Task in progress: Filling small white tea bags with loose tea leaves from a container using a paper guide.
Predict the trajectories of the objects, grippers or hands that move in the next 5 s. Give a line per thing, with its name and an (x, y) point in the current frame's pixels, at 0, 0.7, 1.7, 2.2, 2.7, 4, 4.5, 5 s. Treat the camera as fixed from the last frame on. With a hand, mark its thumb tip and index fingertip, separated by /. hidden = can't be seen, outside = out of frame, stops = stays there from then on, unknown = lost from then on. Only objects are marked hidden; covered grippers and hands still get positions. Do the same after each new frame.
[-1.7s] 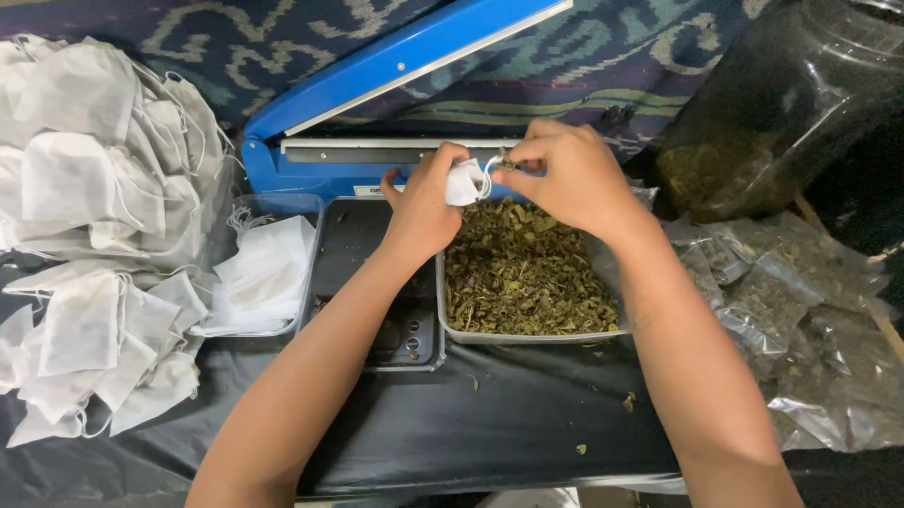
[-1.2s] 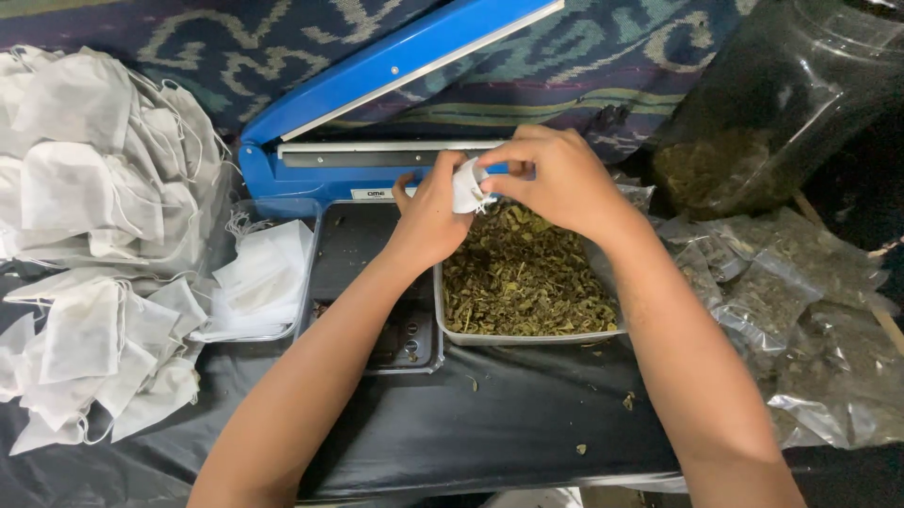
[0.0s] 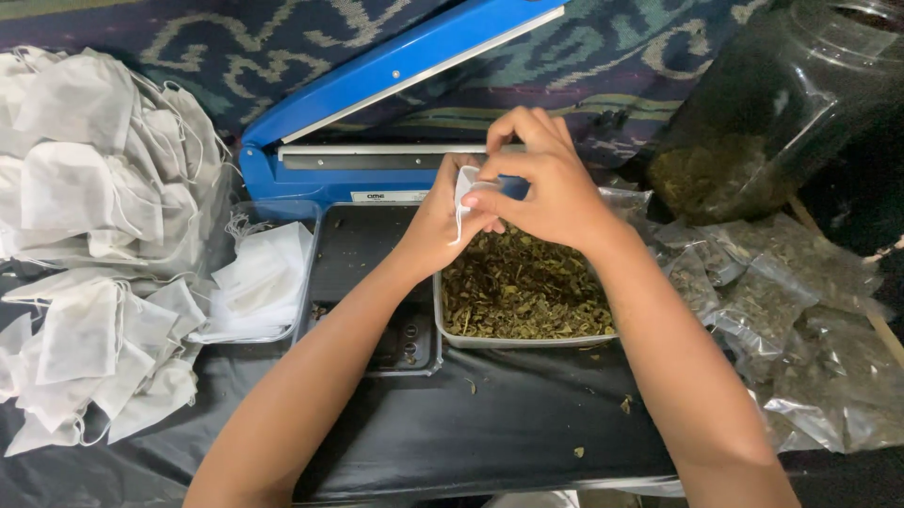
white drawstring tea bag: (470, 193) (480, 193) (471, 177) (472, 177) (480, 187) (482, 192) (457, 175) (463, 177)
left hand: (500, 204)/(482, 182) (499, 217)/(489, 183) (484, 198)/(472, 153) (476, 196)/(474, 148) (480, 209)/(483, 168) (482, 211)/(483, 175) (468, 195)/(458, 152) (469, 201)/(461, 154)
right hand: (465, 199)/(480, 190) (530, 176)/(509, 169) (483, 316)/(477, 289) (502, 260)/(492, 248) (512, 175)/(513, 170) (509, 161)/(516, 162) (488, 208)/(493, 202) (499, 305)/(503, 287)

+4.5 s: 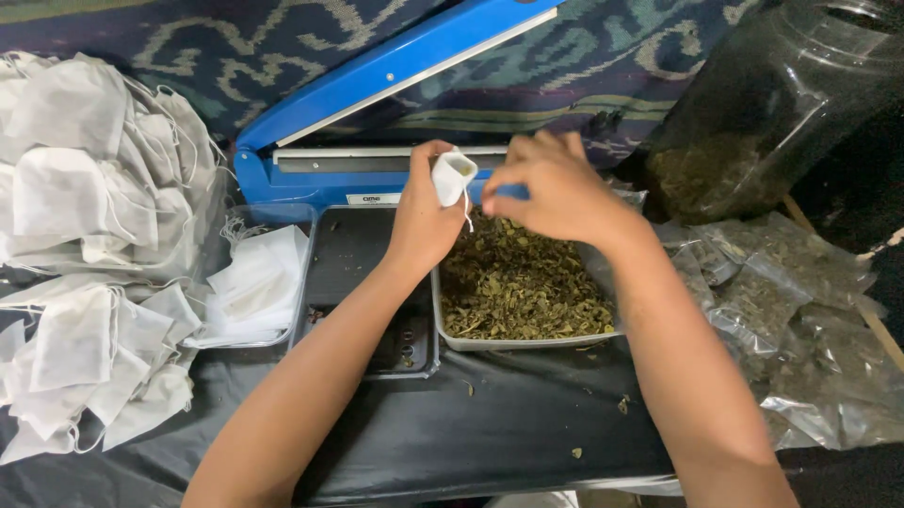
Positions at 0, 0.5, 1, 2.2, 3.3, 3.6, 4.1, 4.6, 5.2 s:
white drawstring tea bag: (452, 176) (458, 179) (466, 189) (484, 209) (486, 192) (485, 186) (478, 186) (478, 191) (476, 194)
left hand: (463, 196)/(453, 154) (464, 203)/(456, 156) (470, 212)/(466, 168) (484, 229)/(492, 180) (492, 202)/(500, 175) (474, 179)/(501, 178) (499, 218)/(491, 142) (502, 220)/(491, 141) (502, 222)/(510, 185)
right hand: (483, 209)/(488, 203) (495, 306)/(499, 288) (499, 235)/(501, 208) (507, 195)/(504, 194) (487, 185)/(507, 182) (498, 195)/(499, 166) (494, 177)/(493, 156) (487, 200)/(499, 195) (480, 186)/(492, 183)

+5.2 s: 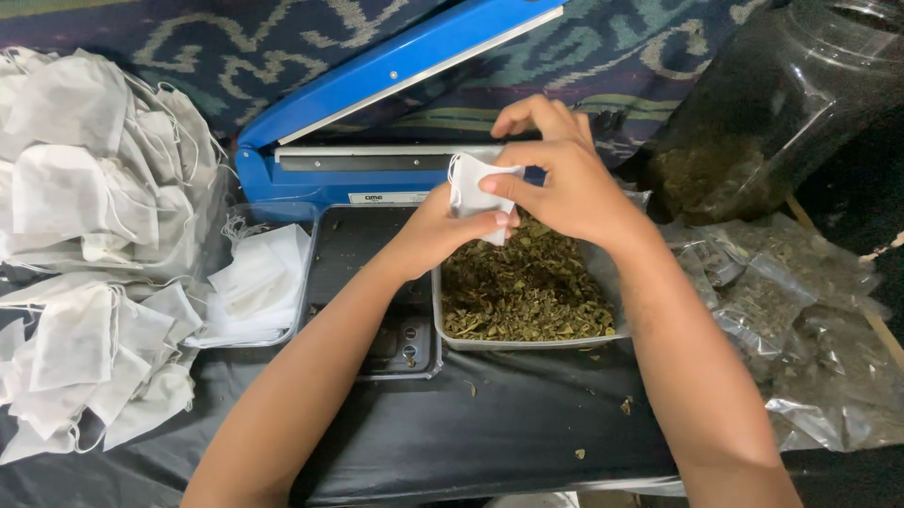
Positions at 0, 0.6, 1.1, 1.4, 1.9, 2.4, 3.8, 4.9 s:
white drawstring tea bag: (480, 193) (479, 189) (485, 195) (486, 196) (489, 198) (487, 194) (477, 200) (472, 212)
left hand: (506, 222)/(514, 185) (490, 216)/(506, 193) (488, 223)/(505, 218) (489, 222)/(504, 218) (493, 225)/(508, 221) (490, 222)/(514, 203) (503, 232)/(502, 188) (499, 227)/(504, 174)
right hand: (485, 186)/(497, 183) (537, 232)/(560, 232) (537, 271)/(540, 257) (503, 277)/(515, 265) (526, 266)/(529, 236) (527, 275)/(528, 262) (479, 179)/(485, 171) (470, 204)/(490, 201)

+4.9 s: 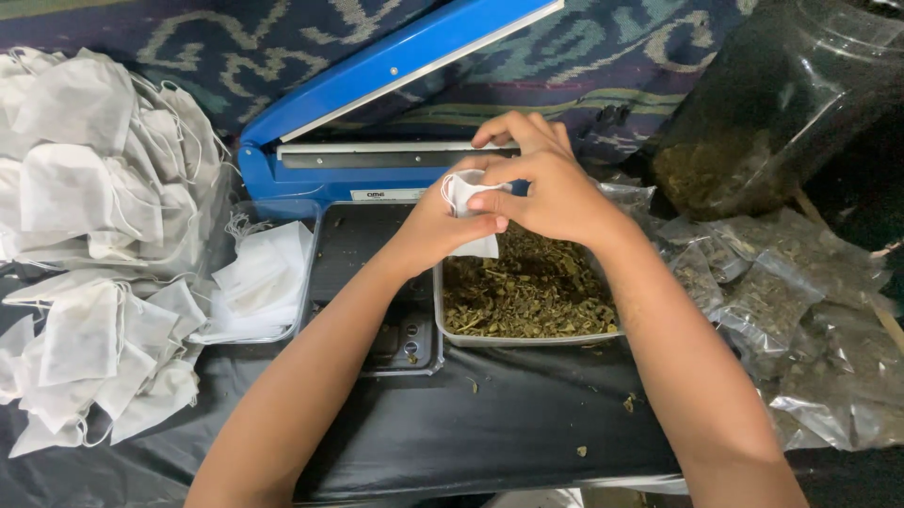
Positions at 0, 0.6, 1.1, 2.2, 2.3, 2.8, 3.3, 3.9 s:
white drawstring tea bag: (473, 209) (469, 181) (382, 197) (378, 258) (383, 258) (397, 147) (483, 196) (467, 218)
left hand: (500, 224)/(505, 171) (470, 177)/(470, 172) (367, 199)/(361, 188) (375, 273)/(364, 248) (383, 280)/(369, 251) (395, 135)/(399, 102) (466, 162)/(474, 150) (478, 173)/(483, 172)
right hand: (471, 201)/(491, 198) (504, 126)/(497, 147) (473, 173)/(467, 159) (476, 175)/(460, 162) (476, 176)/(460, 162) (469, 186)/(467, 174) (469, 177)/(476, 174) (488, 150)/(502, 187)

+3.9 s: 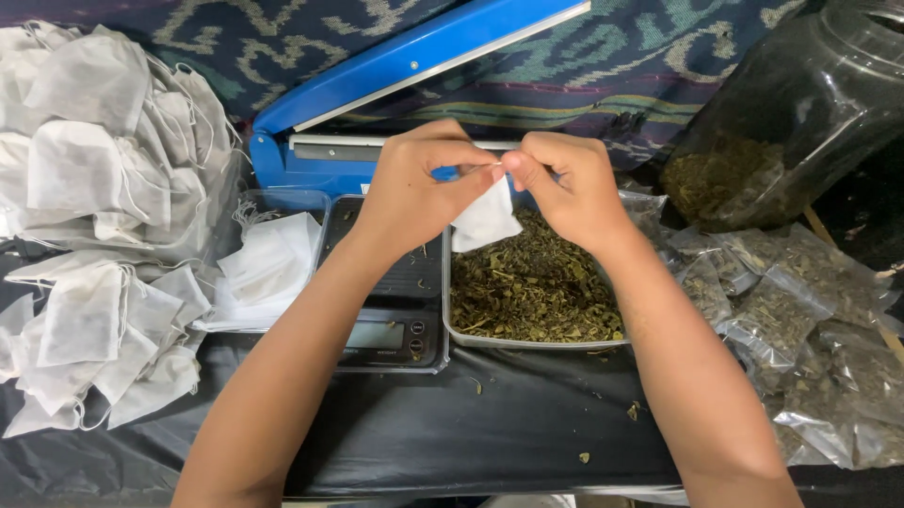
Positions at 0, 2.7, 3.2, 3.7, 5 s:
white drawstring tea bag: (484, 216) hidden (50, 76) (27, 89) (27, 89)
right hand: (508, 149)/(519, 186) (492, 175)/(483, 151) (491, 176)/(482, 153) (496, 167)/(490, 150) (495, 177)/(489, 164)

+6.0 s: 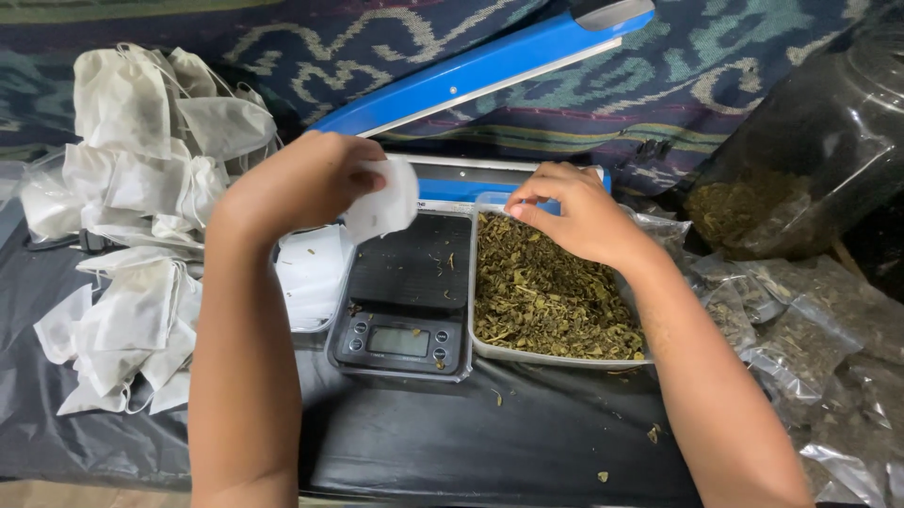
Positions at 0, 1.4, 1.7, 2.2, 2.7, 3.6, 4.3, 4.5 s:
white drawstring tea bag: (381, 199) (468, 225) (471, 227) (484, 236) (506, 242) (499, 239) (503, 261) (496, 260)
left hand: (374, 191)/(380, 167) (460, 209)/(482, 190) (467, 210)/(485, 195) (497, 218)/(509, 200) (502, 225)/(503, 219) (491, 216)/(498, 220) (490, 257)/(501, 252) (486, 250)/(505, 245)
right hand: (515, 214)/(514, 211) (507, 219)/(511, 212) (508, 221)/(509, 213) (517, 209)/(518, 203) (519, 206)/(512, 200) (515, 242)/(503, 231) (527, 250)/(498, 249) (524, 253)/(497, 250)

